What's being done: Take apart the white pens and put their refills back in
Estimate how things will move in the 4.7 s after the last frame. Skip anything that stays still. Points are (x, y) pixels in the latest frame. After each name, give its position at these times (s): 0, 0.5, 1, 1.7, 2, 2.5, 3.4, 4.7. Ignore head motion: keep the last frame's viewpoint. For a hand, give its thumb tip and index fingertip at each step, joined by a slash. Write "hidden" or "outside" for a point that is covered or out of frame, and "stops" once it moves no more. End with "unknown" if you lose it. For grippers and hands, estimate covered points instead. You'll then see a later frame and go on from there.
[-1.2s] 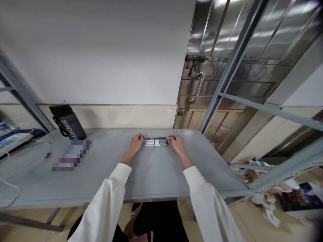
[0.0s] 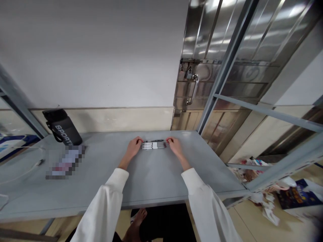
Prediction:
left hand: (140, 141)/(144, 143) (140, 141)/(143, 143) (140, 141)/(143, 143) (144, 143)/(147, 142) (150, 149)/(153, 147) (153, 152)/(154, 150) (150, 145)/(152, 147) (153, 146)/(155, 147)
right hand: (169, 140)/(166, 141) (169, 140)/(166, 141) (170, 140)/(165, 140) (168, 141)/(165, 141) (164, 147)/(162, 146) (160, 149)/(161, 149) (159, 143)/(157, 146) (158, 145)/(156, 144)

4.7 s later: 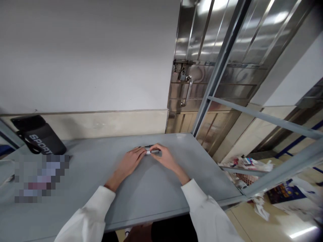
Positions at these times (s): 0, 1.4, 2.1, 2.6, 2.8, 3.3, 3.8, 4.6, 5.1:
white pen: (148, 152) (144, 150) (144, 151) (142, 150) stops
gray pen grip section: (156, 152) (165, 143) (163, 148) hidden hidden hidden hidden hidden (168, 144)
left hand: (146, 153)/(148, 154) (144, 151)/(148, 148) (145, 152)/(150, 147) (143, 150)/(146, 148) (144, 151)/(147, 148) (144, 151)/(147, 148) (144, 151)/(148, 149) (144, 151)/(148, 150) (142, 151)/(147, 147)
right hand: (151, 153)/(150, 151) (161, 142)/(160, 143) (156, 145)/(156, 150) (166, 138)/(165, 147) (167, 138)/(165, 148) (164, 140)/(162, 143) (164, 140)/(162, 145) (165, 139)/(165, 147) (163, 141)/(162, 143)

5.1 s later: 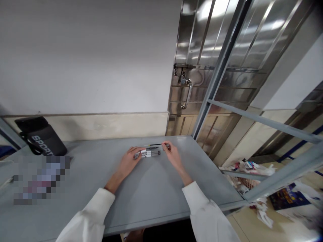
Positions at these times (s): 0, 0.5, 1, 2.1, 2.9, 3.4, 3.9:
gray pen grip section: (168, 147) hidden hidden (161, 151) (163, 147) (157, 150) (157, 151)
right hand: (163, 143)/(162, 145) (167, 141)/(168, 152) (167, 141)/(168, 152) (162, 146)/(157, 149) (162, 146)/(159, 147) (154, 152)/(153, 151) (155, 150)/(153, 150)

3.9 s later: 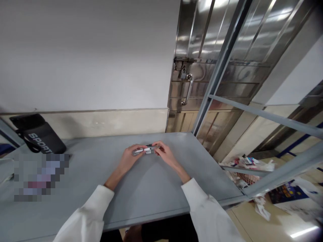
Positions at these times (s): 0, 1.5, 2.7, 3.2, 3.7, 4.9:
white pen: (146, 150) (147, 152) (156, 145) (159, 146) stops
gray pen grip section: (156, 148) (155, 150) (153, 154) (155, 154) (155, 153) (156, 152)
left hand: (146, 151)/(147, 148) (147, 154)/(147, 151) (139, 143)/(145, 146) stops
right hand: (155, 147)/(153, 147) (154, 147)/(152, 148) (160, 132)/(157, 136) (167, 133)/(163, 138) (169, 132)/(165, 137) (170, 132)/(167, 135)

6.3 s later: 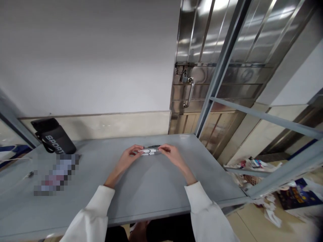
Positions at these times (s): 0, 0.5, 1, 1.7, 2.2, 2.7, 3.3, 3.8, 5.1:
white pen: (149, 151) (152, 166) (153, 165) (151, 167) (151, 170) stops
left hand: (143, 152)/(144, 150) (144, 171)/(145, 168) (140, 160)/(142, 158) (145, 166)/(146, 163) (145, 174)/(144, 171) (145, 174)/(144, 171) (143, 164)/(144, 163) (95, 153)/(89, 147) (137, 157)/(138, 157)
right hand: (160, 150)/(158, 150) (160, 164)/(160, 165) (164, 155)/(162, 156) (157, 169)/(156, 169) (158, 170)/(157, 169) (159, 171)/(157, 169) (158, 169)/(157, 167) (162, 156)/(161, 161) (167, 155)/(163, 152)

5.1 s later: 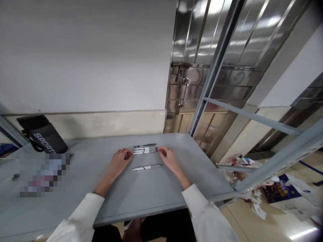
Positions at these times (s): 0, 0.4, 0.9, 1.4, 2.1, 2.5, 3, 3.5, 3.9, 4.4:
white pen: (145, 149) (146, 149) (145, 144) (146, 141) (148, 143) stops
left hand: (132, 155)/(133, 155) (133, 155)/(133, 156) (134, 146)/(135, 147) (144, 142)/(146, 142) (145, 144)/(146, 148) (145, 145)/(147, 147) (145, 146)/(148, 147) (146, 147)/(149, 147) (145, 146)/(148, 147) (144, 146)/(146, 149)
right hand: (161, 153)/(158, 150) (161, 154)/(157, 151) (157, 145)/(155, 144) (153, 141)/(151, 144) (156, 144)/(153, 148) (154, 145)/(152, 144) (152, 145)/(151, 145) (151, 146)/(150, 147) (153, 144)/(151, 146) (152, 145)/(151, 144)

